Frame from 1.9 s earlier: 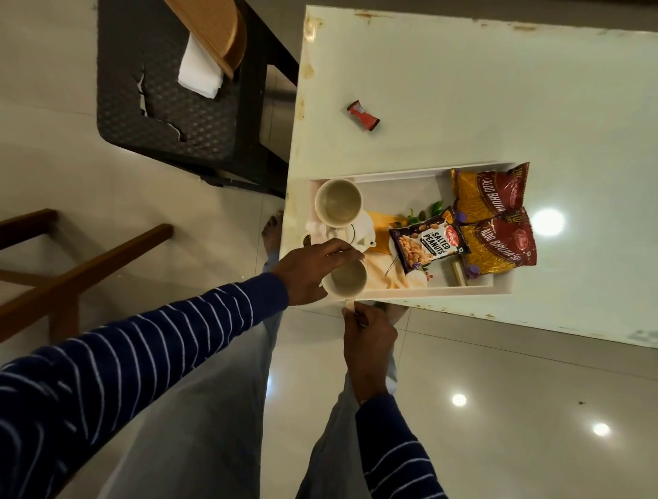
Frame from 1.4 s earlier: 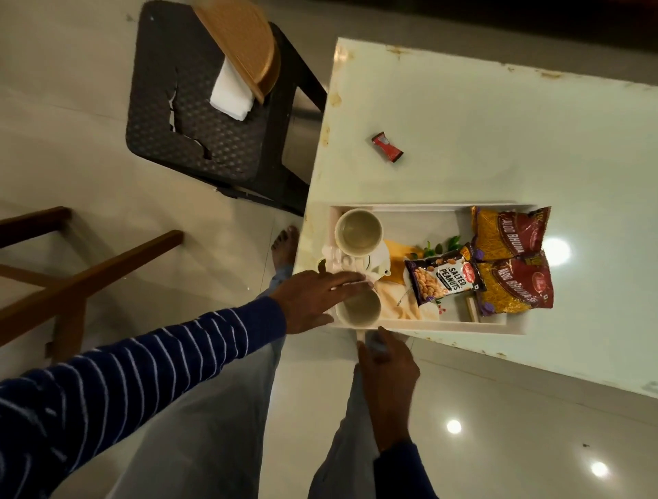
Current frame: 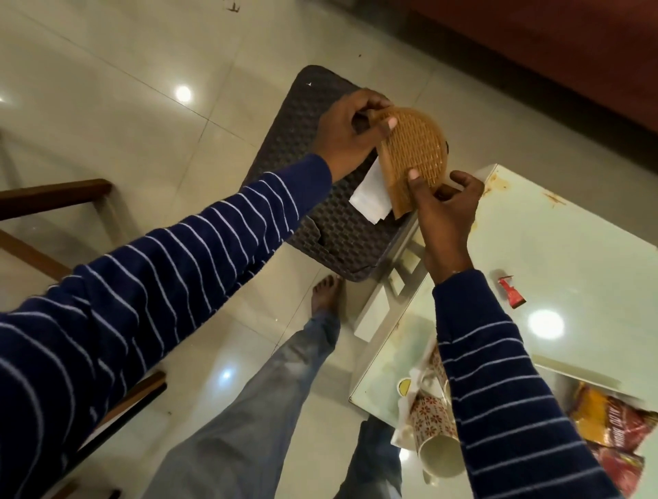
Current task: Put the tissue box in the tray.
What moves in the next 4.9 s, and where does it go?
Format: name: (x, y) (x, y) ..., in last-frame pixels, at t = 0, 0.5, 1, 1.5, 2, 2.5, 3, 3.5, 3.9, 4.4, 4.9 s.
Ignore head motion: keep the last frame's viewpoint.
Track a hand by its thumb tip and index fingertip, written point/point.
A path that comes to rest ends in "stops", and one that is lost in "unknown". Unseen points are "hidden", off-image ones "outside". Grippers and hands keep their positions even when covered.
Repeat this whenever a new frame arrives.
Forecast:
brown semicircular tissue holder: (413, 156) (520, 236) (557, 435) (516, 443) (512, 435) (510, 430) (508, 428) (512, 427) (508, 411) stops
stack of white tissues: (371, 196) (371, 196) (371, 196) (371, 196) (371, 196) (371, 196) (371, 196) (371, 196) (371, 196) (371, 196) (396, 167)
left hand: (390, 122)/(385, 113) (517, 203)/(516, 184) (546, 411)/(550, 396) (507, 407)/(531, 411) (518, 404)/(538, 410) (520, 391)/(535, 400) (514, 385)/(533, 398) (504, 384)/(549, 391) (479, 320)/(496, 288) (362, 194)/(344, 175) (385, 179)/(368, 160)
right hand: (417, 166)/(449, 169) (539, 269)/(548, 258) (551, 464)/(582, 452) (504, 464)/(528, 455) (491, 455)/(522, 452) (491, 446)/(519, 444) (485, 440)/(515, 442) (483, 450)/(533, 449) (539, 431)/(603, 434) (430, 244)/(461, 225) (386, 188)/(409, 169)

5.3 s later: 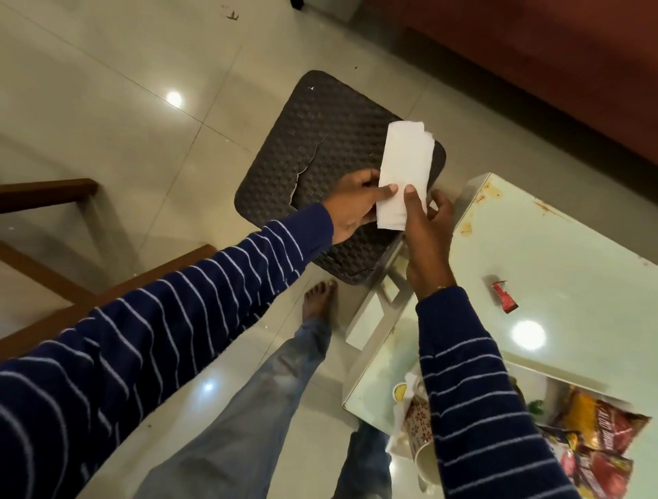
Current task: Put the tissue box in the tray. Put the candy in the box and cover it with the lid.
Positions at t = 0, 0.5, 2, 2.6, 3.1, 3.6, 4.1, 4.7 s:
floral ceramic mug: (424, 444) (424, 444) (424, 444) (415, 429) (445, 445) (584, 478) (627, 468) (633, 464)
brown semicircular tissue holder: (503, 415) (503, 415) (503, 415) (485, 409) (527, 435) (657, 473) outside outside
stack of white tissues: (405, 173) (526, 322) (514, 442) (496, 424) (534, 449) outside outside outside
white rectangular serving tray: (519, 422) (519, 422) (519, 422) (508, 428) (544, 454) outside outside outside
left hand: (396, 194)/(397, 186) (499, 302)/(522, 274) (477, 367)/(477, 348) (405, 378)/(400, 398) (441, 394)/(442, 415) (586, 422)/(586, 444) (618, 413)/(612, 424) (610, 398)/(609, 416)
right hand: (411, 189)/(428, 187) (544, 350)/(548, 336) outside (650, 474)/(628, 468) outside outside outside outside

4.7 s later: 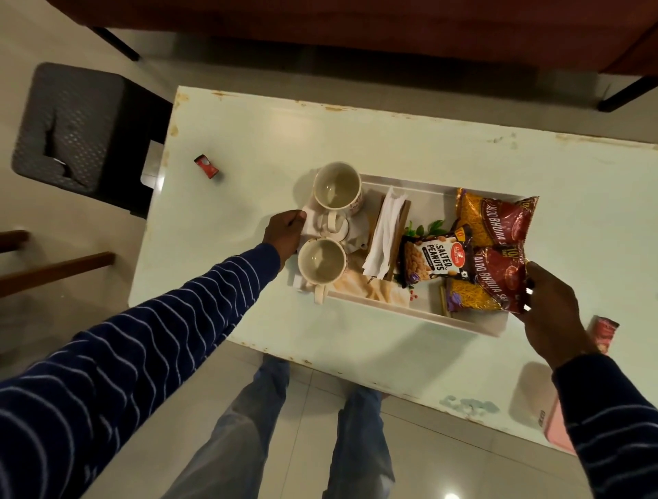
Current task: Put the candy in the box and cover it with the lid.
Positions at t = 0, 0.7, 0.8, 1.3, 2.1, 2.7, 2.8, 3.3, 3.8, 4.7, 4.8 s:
clear plastic box: (549, 414) (549, 414) (549, 414) (549, 414) (549, 414) (549, 414) (549, 414) (560, 401) (571, 400) (548, 373) (542, 368)
pink plastic lid: (560, 428) (560, 428) (560, 428) (560, 428) (560, 428) (560, 428) (560, 428) (587, 408) (601, 407) outside outside
left hand: (300, 216)/(299, 230) (299, 213)/(306, 225) (299, 214)/(306, 225) (256, 220)/(256, 231) (475, 189)/(467, 191) (572, 409)/(611, 338) (559, 424)/(601, 357) (556, 438)/(588, 366) (585, 447)/(592, 363) (560, 422)/(546, 327) (556, 418)/(541, 326)
right hand: (525, 272)/(510, 268) (525, 267)/(511, 269) (525, 266)/(508, 267) (448, 231)/(488, 213) (631, 318)/outside (632, 394)/outside (598, 411)/outside (551, 413)/(628, 399) (586, 411)/(638, 380) outside outside

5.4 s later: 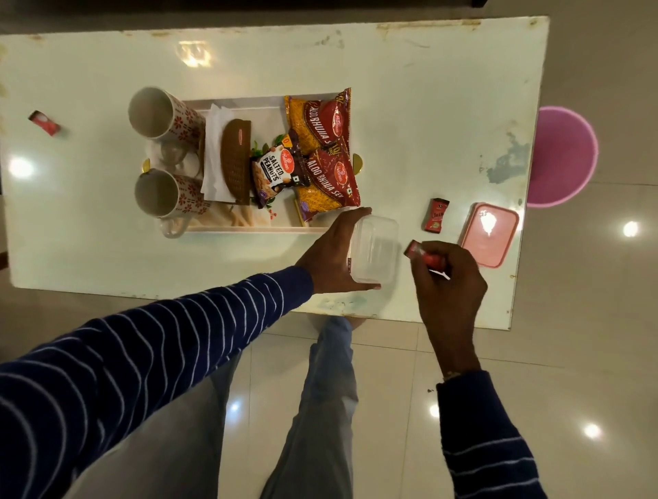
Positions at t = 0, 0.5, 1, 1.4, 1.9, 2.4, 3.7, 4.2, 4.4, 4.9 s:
clear plastic box: (374, 249) (372, 250) (363, 251) (329, 254) (200, 289) (78, 239) (133, 278) (320, 297) (367, 277) (385, 260)
red wrapped candy: (425, 255) (375, 242) (364, 243) (331, 247) (194, 276) (56, 228) (119, 266) (320, 286) (368, 268) (383, 253)
red wrapped candy: (436, 215) (437, 216) (444, 216) (317, 257) (192, 290) (72, 244) (126, 278) (313, 294) (361, 275) (378, 267)
red wrapped candy: (44, 122) (44, 122) (44, 122) (44, 122) (44, 122) (44, 122) (137, 294) (309, 308) (356, 290) hidden
left hand: (381, 284)/(367, 214) (379, 289)/(369, 213) (369, 286)/(354, 214) (336, 292)/(316, 215) (193, 319)/(168, 251) (75, 259)/(35, 222) (126, 316)/(111, 247) (315, 339)/(309, 257) (368, 320)/(357, 239) (394, 300)/(374, 219)
right hand: (415, 251)/(424, 246) (431, 231)/(444, 205) (429, 232)/(430, 218) (351, 268)/(363, 240) (148, 191)/(142, 153) (25, 160)/(11, 133) (200, 219)/(215, 206) (441, 269)/(488, 231) (446, 263)/(489, 233) (454, 266)/(510, 233)

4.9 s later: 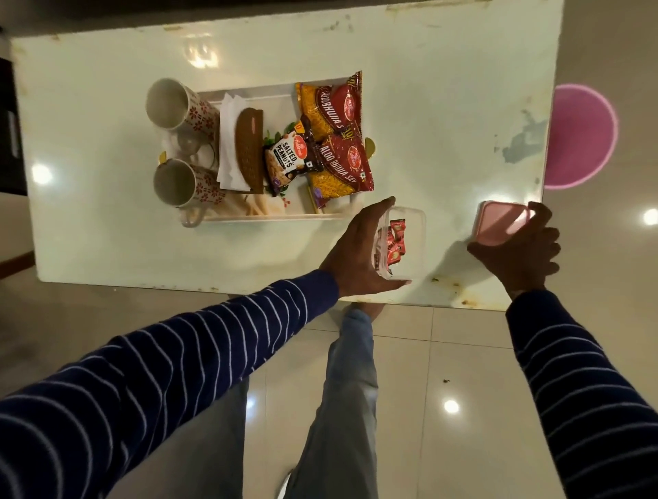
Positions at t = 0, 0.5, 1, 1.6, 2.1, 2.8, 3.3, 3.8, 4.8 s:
clear plastic box: (399, 243) (384, 236) (372, 230) (386, 241) (402, 232) (403, 238) (396, 235) (417, 220) (405, 220)
pink plastic lid: (502, 223) (415, 224) (393, 213) (407, 229) (414, 211) (415, 217) (401, 209) (434, 195) (416, 196)
left hand: (409, 281)/(388, 201) (401, 272)/(374, 190) (395, 247)/(361, 181) (392, 273)/(393, 181) (394, 243)/(391, 193) (389, 248)/(385, 202) (389, 244)/(386, 205) (397, 247)/(397, 185) (381, 241)/(380, 184)
right hand: (469, 247)/(526, 213) (411, 239)/(415, 212) (386, 228)/(408, 198) (384, 242)/(409, 205) (385, 252)/(423, 212) (380, 258)/(415, 219) (371, 245)/(406, 211) (401, 248)/(444, 208) (405, 247)/(434, 201)

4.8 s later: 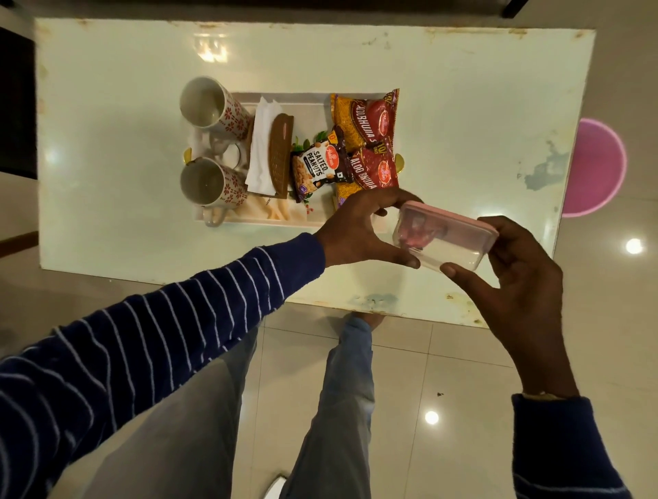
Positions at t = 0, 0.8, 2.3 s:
clear plastic box: (443, 240) (430, 243) (439, 210)
pink plastic lid: (450, 216) (438, 220) (439, 204)
left hand: (416, 258)/(417, 202) (417, 265)/(420, 205) (370, 231)/(385, 202)
right hand: (446, 268)/(474, 224) (430, 273)/(459, 232) (407, 217)/(462, 195)

